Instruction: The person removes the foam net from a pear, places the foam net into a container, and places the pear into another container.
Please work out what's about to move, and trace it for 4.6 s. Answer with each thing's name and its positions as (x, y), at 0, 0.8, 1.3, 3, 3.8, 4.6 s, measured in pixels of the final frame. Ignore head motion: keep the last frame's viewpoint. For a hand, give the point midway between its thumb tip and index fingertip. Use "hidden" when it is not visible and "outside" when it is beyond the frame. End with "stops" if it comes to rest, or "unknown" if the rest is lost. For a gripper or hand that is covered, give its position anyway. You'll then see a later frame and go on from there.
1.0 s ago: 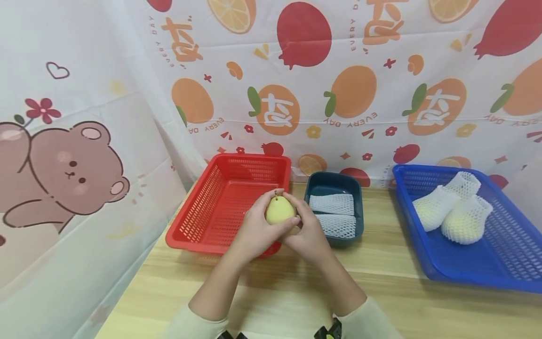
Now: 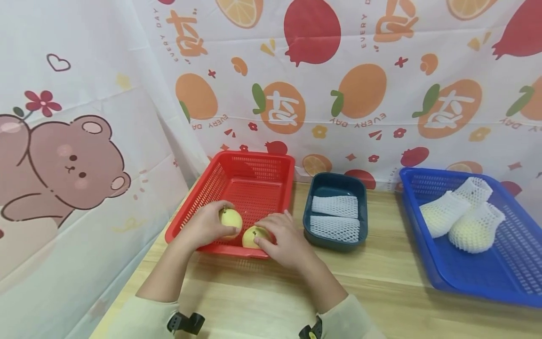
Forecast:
yellow pear: (229, 223) (230, 234) stops
yellow pear: (471, 234) (471, 234) (471, 234) (472, 229) (477, 231) (449, 230)
white foam net: (476, 228) (476, 228) (476, 228) (479, 221) (482, 224) (457, 222)
left hand: (222, 220) (222, 232) (226, 225) (443, 251) (448, 244) (442, 220)
right hand: (239, 234) (239, 236) (248, 234) (468, 209) (471, 213) (435, 213)

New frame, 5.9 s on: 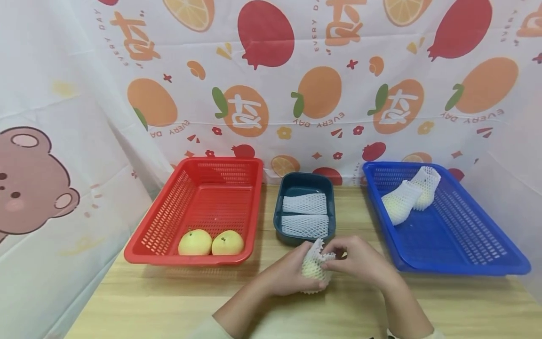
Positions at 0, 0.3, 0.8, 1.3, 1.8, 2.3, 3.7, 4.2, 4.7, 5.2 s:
white foam net: (315, 266) (313, 271) (311, 271) (313, 272) (313, 271) (313, 270) (313, 253) (312, 248) (304, 242) (301, 242)
left hand: (311, 269) (307, 266) (306, 268) (306, 267) (304, 267) (304, 263) (303, 248) (304, 245) (294, 234) (288, 231)
right hand: (309, 263) (306, 263) (301, 262) (304, 258) (313, 264) (309, 261) (295, 245) (293, 247) (290, 252) (294, 252)

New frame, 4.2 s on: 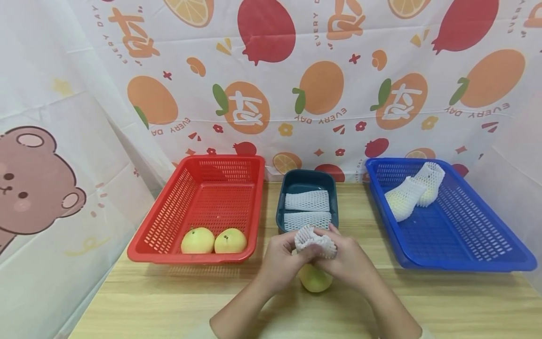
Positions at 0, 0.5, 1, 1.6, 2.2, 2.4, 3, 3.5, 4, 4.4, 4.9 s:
yellow pear: (316, 277) (316, 277) (316, 277) (316, 277) (316, 277) (316, 277) (316, 277) (315, 275) (314, 275) (312, 268) (314, 261)
white foam net: (315, 246) (307, 240) (304, 240) (319, 200) (307, 202) stops
left hand: (307, 243) (297, 232) (291, 229) (281, 194) (299, 216) (301, 221) (296, 230) (302, 257) (297, 265) (304, 258) (312, 260)
right hand: (296, 245) (293, 250) (296, 250) (324, 199) (306, 201) (304, 200) (299, 213) (303, 222) (296, 268) (298, 259) (297, 248)

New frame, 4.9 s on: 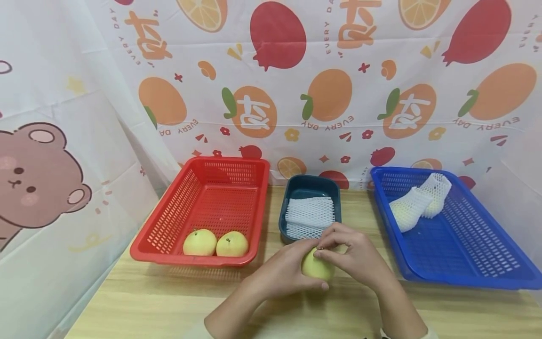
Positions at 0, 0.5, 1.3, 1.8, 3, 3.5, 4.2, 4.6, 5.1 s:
yellow pear: (318, 267) (299, 235) (240, 211) (199, 210) (191, 225) stops
left hand: (316, 266) (292, 229) (231, 203) (187, 203) (181, 211) (206, 201) (328, 225) (383, 248) (396, 262)
right hand: (301, 253) (294, 234) (236, 225) (220, 254) (220, 257) (247, 252) (361, 207) (413, 191) (402, 197)

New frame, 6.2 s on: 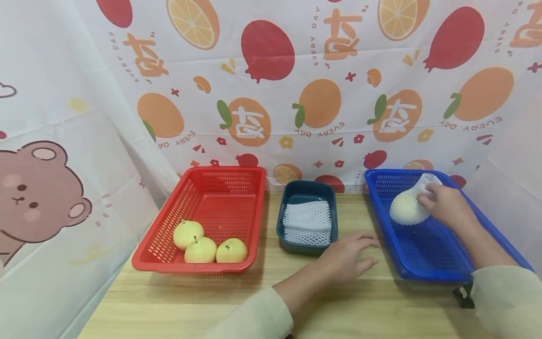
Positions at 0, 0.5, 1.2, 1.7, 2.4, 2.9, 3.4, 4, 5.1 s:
yellow pear: (406, 209) (381, 231) (311, 289) (311, 287) (311, 282) stops
white foam net: (412, 204) (387, 225) (308, 283) (310, 278) (311, 268) (316, 251) (311, 218) (313, 189) (302, 199)
left hand: (367, 254) (337, 238) (299, 268) (295, 266) (297, 260) (299, 245) (301, 201) (282, 190) (299, 227)
right hand: (409, 193) (386, 215) (300, 271) (304, 266) (301, 254) (292, 253) (294, 227) (314, 187) (300, 193)

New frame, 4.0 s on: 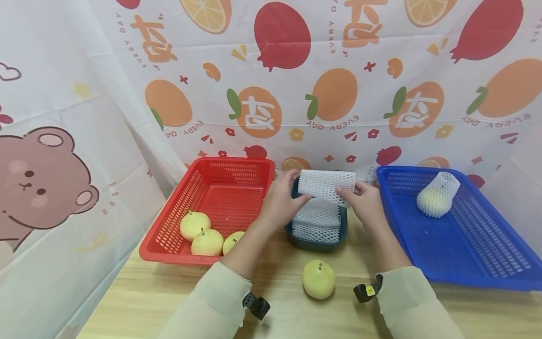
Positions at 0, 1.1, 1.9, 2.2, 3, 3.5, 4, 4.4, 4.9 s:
yellow pear: (318, 280) (318, 280) (318, 280) (318, 281) (317, 276) (313, 268) (285, 229) (263, 216) (239, 209)
white foam net: (326, 186) (313, 196) (314, 194) stops
left hand: (292, 185) (308, 224) (317, 253) (312, 274) (314, 274) (314, 266) (281, 223) (258, 212) (231, 208)
right hand: (326, 183) (309, 188) (312, 190) (314, 212) (301, 268) (297, 256) (279, 228) (254, 219) (231, 242)

